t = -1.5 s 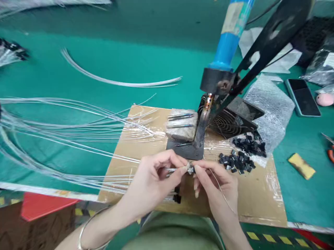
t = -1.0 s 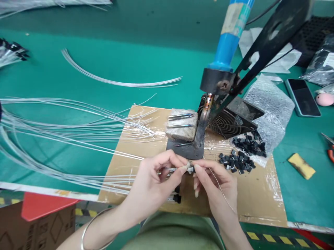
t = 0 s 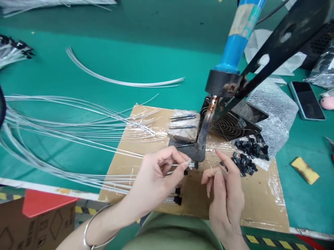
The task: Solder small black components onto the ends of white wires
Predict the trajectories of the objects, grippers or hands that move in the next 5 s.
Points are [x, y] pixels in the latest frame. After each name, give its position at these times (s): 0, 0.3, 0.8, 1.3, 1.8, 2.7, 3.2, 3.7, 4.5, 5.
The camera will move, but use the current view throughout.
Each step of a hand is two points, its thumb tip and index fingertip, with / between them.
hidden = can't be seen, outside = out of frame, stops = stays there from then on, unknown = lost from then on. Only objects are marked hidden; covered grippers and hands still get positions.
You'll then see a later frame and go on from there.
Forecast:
white wire pair: [97, 144] [97, 144] [98, 142] [97, 140] [96, 139] [94, 140] [94, 140] [92, 140] stops
small black component: [195, 165] [196, 162] [196, 157] stops
thin solder wire: [217, 179] [217, 181] [222, 189] [225, 186] [226, 187] [225, 186] [224, 187] [223, 188] [220, 189] [218, 190]
left hand: [190, 165]/[187, 171] [189, 161]/[185, 168] [190, 158]/[186, 163] [190, 154]/[187, 159] [189, 153]/[188, 159] [187, 152]/[188, 159] [187, 153]/[188, 160] stops
right hand: [216, 171]/[213, 151] [218, 171]/[215, 188] [209, 165]/[210, 178] [208, 164]/[210, 177] [210, 162]/[211, 176] [210, 161]/[213, 175] [209, 164]/[211, 176] [209, 163]/[210, 177] [207, 166]/[207, 177] [205, 167]/[206, 177]

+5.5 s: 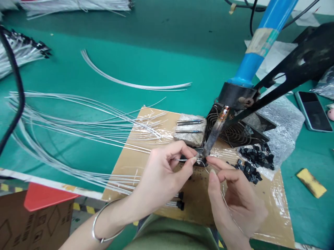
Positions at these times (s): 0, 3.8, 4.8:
small black component: [204, 161] [203, 163] [201, 169]
left hand: [194, 159]/[194, 165] [195, 160]/[195, 167] [189, 167]/[193, 175]

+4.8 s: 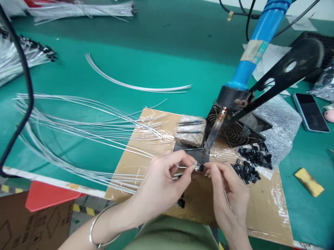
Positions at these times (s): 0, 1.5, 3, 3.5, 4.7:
small black component: [201, 168] [191, 187] stops
thin solder wire: [227, 198] [263, 202] [243, 218] [246, 208] [236, 200]
white wire pair: hidden [78, 128] [87, 135] [91, 138] [106, 142]
small black component: hidden hidden [220, 174] [224, 174] [207, 174]
left hand: [189, 166]/[193, 173] [142, 139]/[145, 138] [185, 172]/[180, 180] [186, 172]/[184, 178] [193, 167]/[192, 173]
right hand: [212, 167]/[206, 168] [272, 190]/[235, 179] [224, 177]/[223, 175] [226, 178]/[226, 174] [209, 172]/[208, 173]

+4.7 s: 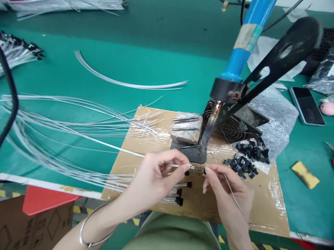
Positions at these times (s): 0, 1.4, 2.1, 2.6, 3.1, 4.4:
thin solder wire: [233, 196] [228, 193] [222, 176] [226, 197] [228, 194] [231, 193]
white wire pair: [97, 142] [102, 141] [103, 141] [104, 140] [104, 141] [101, 139]
small black component: [205, 171] [197, 169] [200, 164] [201, 161] [200, 157] [200, 156]
left hand: [189, 164]/[189, 171] [196, 168]/[193, 174] [195, 162]/[192, 168] [196, 160]/[194, 166] [195, 156]/[193, 161] [192, 154]/[193, 158]
right hand: [206, 169]/[205, 170] [201, 164]/[199, 168] [223, 172]/[217, 168] [215, 173]/[215, 188] [212, 167]/[213, 182] [214, 167]/[215, 180]

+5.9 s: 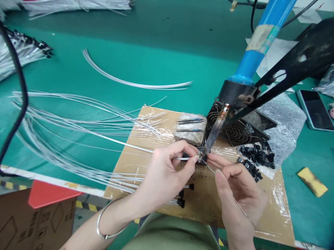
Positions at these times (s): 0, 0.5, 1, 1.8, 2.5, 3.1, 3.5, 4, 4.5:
thin solder wire: [234, 199] [233, 199] [232, 198] [231, 198] [227, 199] stops
right hand: [217, 167]/[217, 182] [215, 168]/[217, 182] [212, 170]/[215, 183] [213, 172]/[215, 184] [212, 170]/[212, 181] [212, 170]/[211, 180] [211, 170]/[210, 179] [210, 170]/[210, 178] [213, 169]/[212, 179]

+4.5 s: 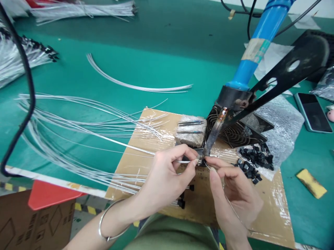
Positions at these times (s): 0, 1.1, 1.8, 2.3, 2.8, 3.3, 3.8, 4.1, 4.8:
thin solder wire: [228, 200] [217, 215] [218, 215] [215, 213] [255, 224] [256, 207] [255, 207] [260, 209] [255, 199]
small black component: [203, 162] [191, 189] stops
white wire pair: hidden hidden hidden hidden [71, 127] [94, 142] stops
left hand: [195, 161]/[197, 166] [136, 160]/[137, 160] [145, 137]/[148, 140] [145, 136]/[148, 140] [142, 149]/[148, 150] [185, 178]/[178, 185] [188, 176]/[180, 182] [189, 175]/[181, 181] [189, 170]/[185, 173]
right hand: [213, 169]/[212, 179] [199, 189]/[196, 193] [198, 188]/[195, 190] [199, 189]/[195, 192] [237, 196]/[222, 185] [230, 164]/[228, 166] [228, 164]/[230, 167] [230, 166]/[232, 169] [225, 171]/[227, 168]

